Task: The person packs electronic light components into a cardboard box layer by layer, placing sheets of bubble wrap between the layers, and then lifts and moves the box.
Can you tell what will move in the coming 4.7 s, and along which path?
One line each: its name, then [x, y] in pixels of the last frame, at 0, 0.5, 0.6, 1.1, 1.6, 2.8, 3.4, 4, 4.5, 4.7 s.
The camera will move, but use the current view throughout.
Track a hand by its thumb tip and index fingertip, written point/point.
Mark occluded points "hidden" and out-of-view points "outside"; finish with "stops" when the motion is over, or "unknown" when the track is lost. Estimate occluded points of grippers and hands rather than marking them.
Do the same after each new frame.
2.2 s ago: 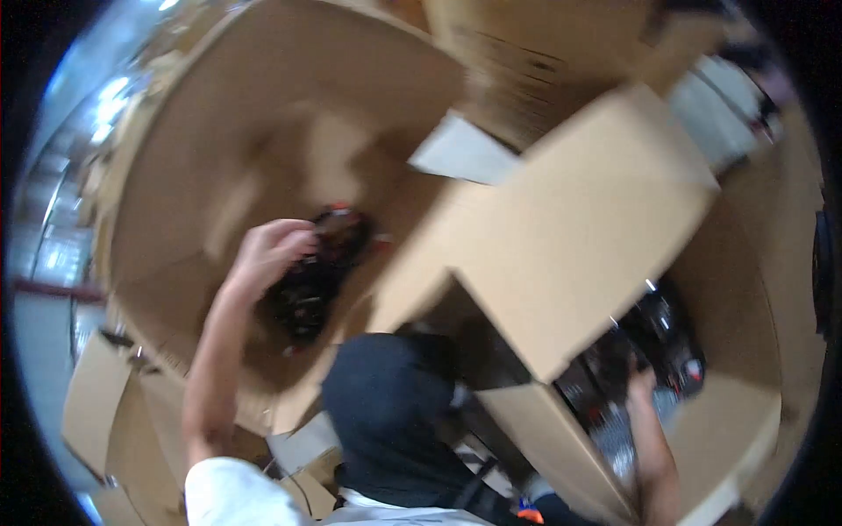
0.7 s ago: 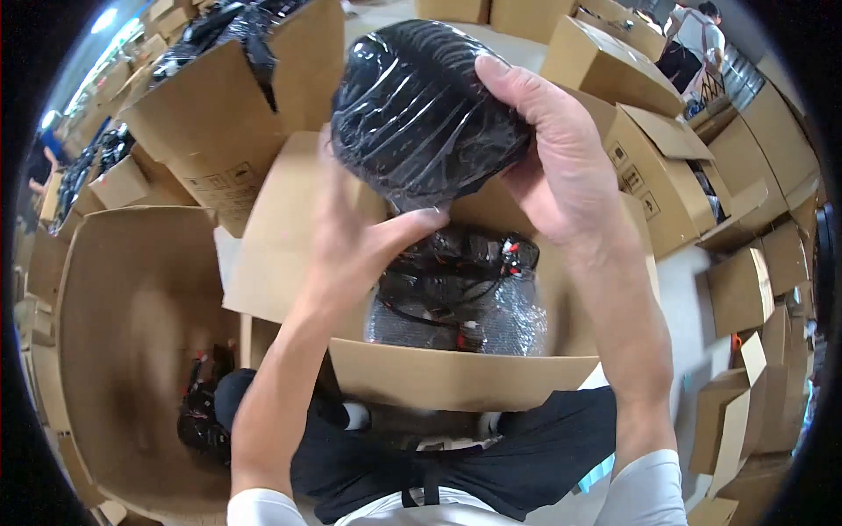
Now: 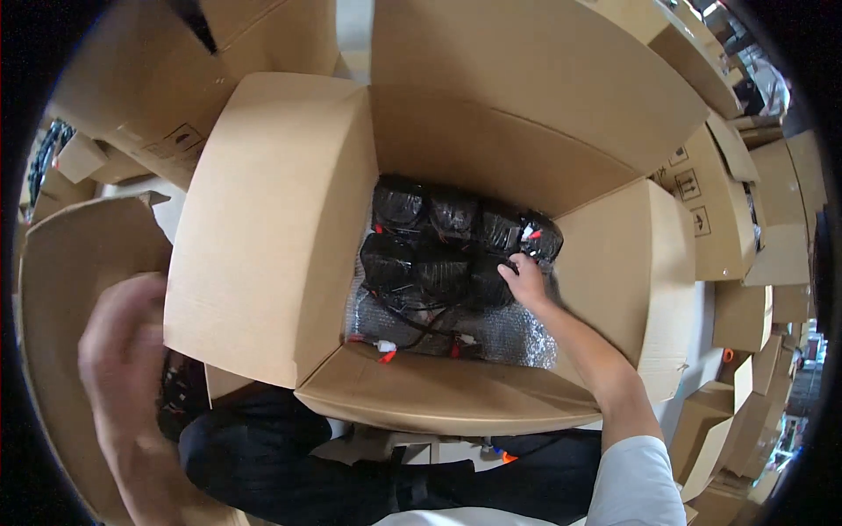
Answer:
black plastic-wrapped light with wires: hidden [189, 388] [187, 391] [142, 331] hidden [533, 286] hidden hidden [532, 289] [532, 289]
black plastic-wrapped light with wires: hidden hidden hidden hidden hidden hidden [196, 400] [129, 400] hidden hidden
left hand: [164, 331]/[160, 292] [184, 396]/[182, 396] [200, 383]/[192, 379] [137, 356]/[142, 343] unknown
right hand: [500, 268]/[508, 259] [555, 284]/[559, 274] [568, 290]/[571, 280] [508, 325]/[507, 306] unknown

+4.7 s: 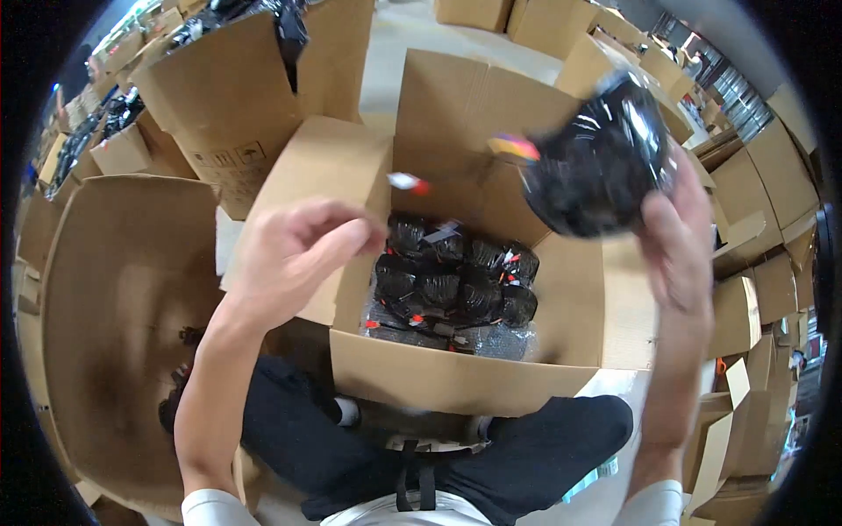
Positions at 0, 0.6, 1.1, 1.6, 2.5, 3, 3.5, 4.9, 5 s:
black plastic-wrapped light with wires: [599, 160] [397, 325] [439, 327] hidden hidden [378, 306] stops
black plastic-wrapped light with wires: hidden hidden hidden [196, 387] [78, 339] [581, 205] [432, 331] hidden hidden
left hand: [354, 218]/[369, 228] [295, 237]/[302, 242] [203, 231]/[211, 230] [211, 389]/[207, 383] [99, 185]/[122, 139] [380, 257]/[379, 198] [346, 245]/[335, 196] [213, 357]/[212, 367] [203, 348]/[199, 356]
right hand: [653, 200]/[639, 127] [400, 322]/[409, 309] [404, 320]/[404, 306] [440, 297]/[440, 289] [163, 367]/[129, 269] [594, 268]/[606, 172] [440, 327]/[443, 326] [528, 321]/[530, 310] [523, 324]/[524, 312]

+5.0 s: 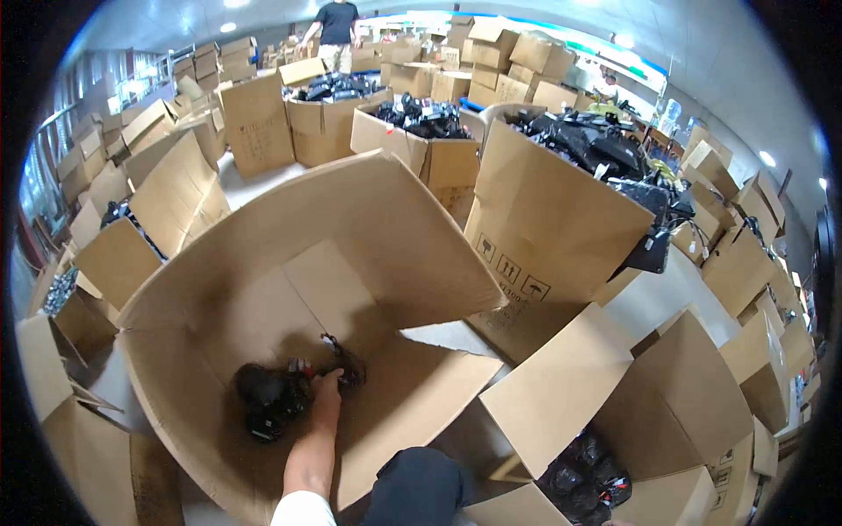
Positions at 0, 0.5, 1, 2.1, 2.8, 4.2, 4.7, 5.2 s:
black plastic-wrapped light with wires: [338, 377] [602, 397] [775, 412] [556, 522] hidden [554, 509] stops
black plastic-wrapped light with wires: [292, 392] hidden hidden hidden [288, 382] outside outside outside
left hand: [328, 372]/[314, 371] [559, 434]/[574, 333] [627, 446]/[624, 442] [567, 389]/[585, 361] [284, 379]/[269, 376] [548, 492]/[550, 493] [546, 499]/[552, 490] [527, 512]/[547, 511]
right hand: outside/[600, 522] [639, 468]/[651, 408] [786, 424]/[790, 396] outside/[565, 515] [607, 512]/[611, 508] outside/[575, 525] outside outside/[574, 524]

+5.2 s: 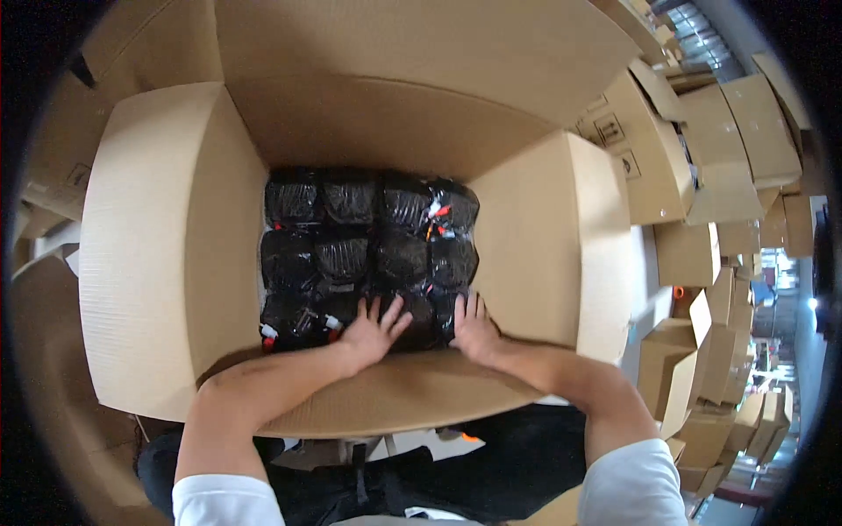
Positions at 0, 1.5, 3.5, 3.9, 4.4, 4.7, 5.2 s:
black plastic-wrapped light with wires: [454, 317] [452, 308] hidden hidden hidden [552, 424] hidden
clear bubble wrap sheet: hidden hidden [688, 443] [728, 362] [565, 341] outside [362, 228]
left hand: [386, 339]/[409, 316] [402, 347]/[425, 314] [703, 415]/[726, 380] unknown
right hand: [456, 344]/[462, 296] [447, 338]/[454, 286] [744, 391]/[747, 382] unknown

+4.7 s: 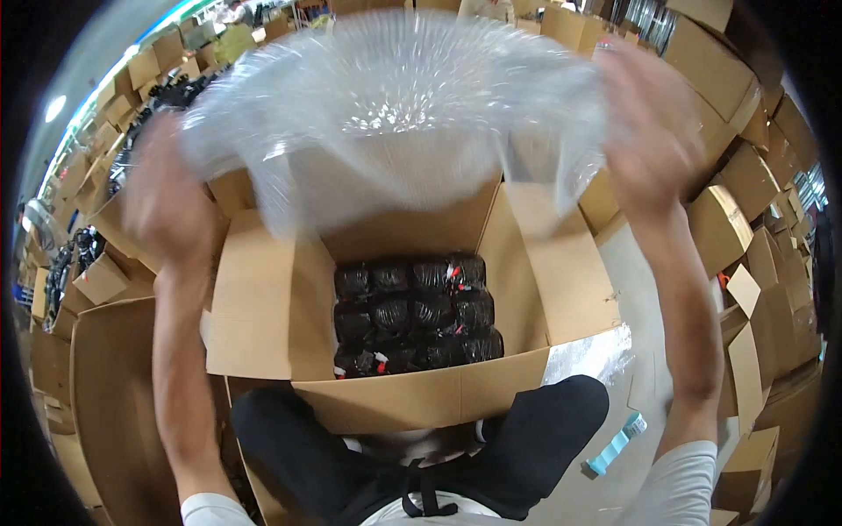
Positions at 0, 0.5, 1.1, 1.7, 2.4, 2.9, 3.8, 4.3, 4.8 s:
black plastic-wrapped light with wires: hidden hidden hidden [204, 459] [228, 496] [159, 417] [375, 197] [369, 262] [383, 278]
clear bubble wrap sheet: [401, 118] [401, 296] [408, 316] [417, 311] [402, 308] stops
left hand: [269, 189]/[278, 179] [346, 353]/[345, 354] [386, 381]/[383, 374] [412, 331]/[406, 316] [213, 496]/[216, 510] [159, 423]/[158, 416] [375, 371]/[375, 350] [410, 392]/[403, 366] [184, 307]/[181, 292]
right hand: [541, 151]/[535, 143] [467, 329]/[468, 330] [441, 307]/[452, 276] [453, 318]/[446, 293] [416, 387]/[414, 371] [337, 373]/[329, 346] [415, 220]/[423, 196] [377, 271]/[384, 273] [390, 270]/[396, 267]

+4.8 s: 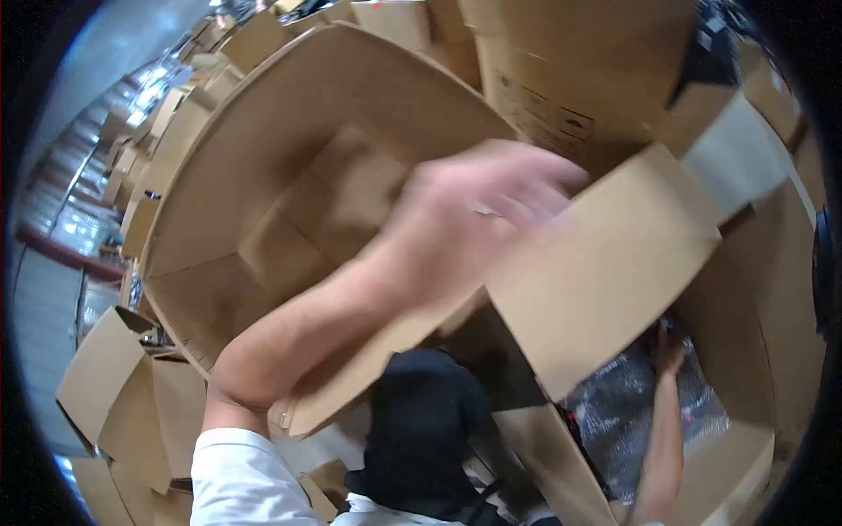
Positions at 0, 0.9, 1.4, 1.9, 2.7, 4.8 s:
black plastic-wrapped light with wires: [658, 337] [661, 327] [664, 320] [664, 320] [664, 320] hidden
black plastic-wrapped light with wires: hidden [364, 268] hidden [709, 355] [684, 364] hidden
left hand: [551, 203]/[563, 172] [354, 281]/[346, 276] unknown
right hand: [661, 326]/[664, 327] [651, 414]/[656, 402] unknown

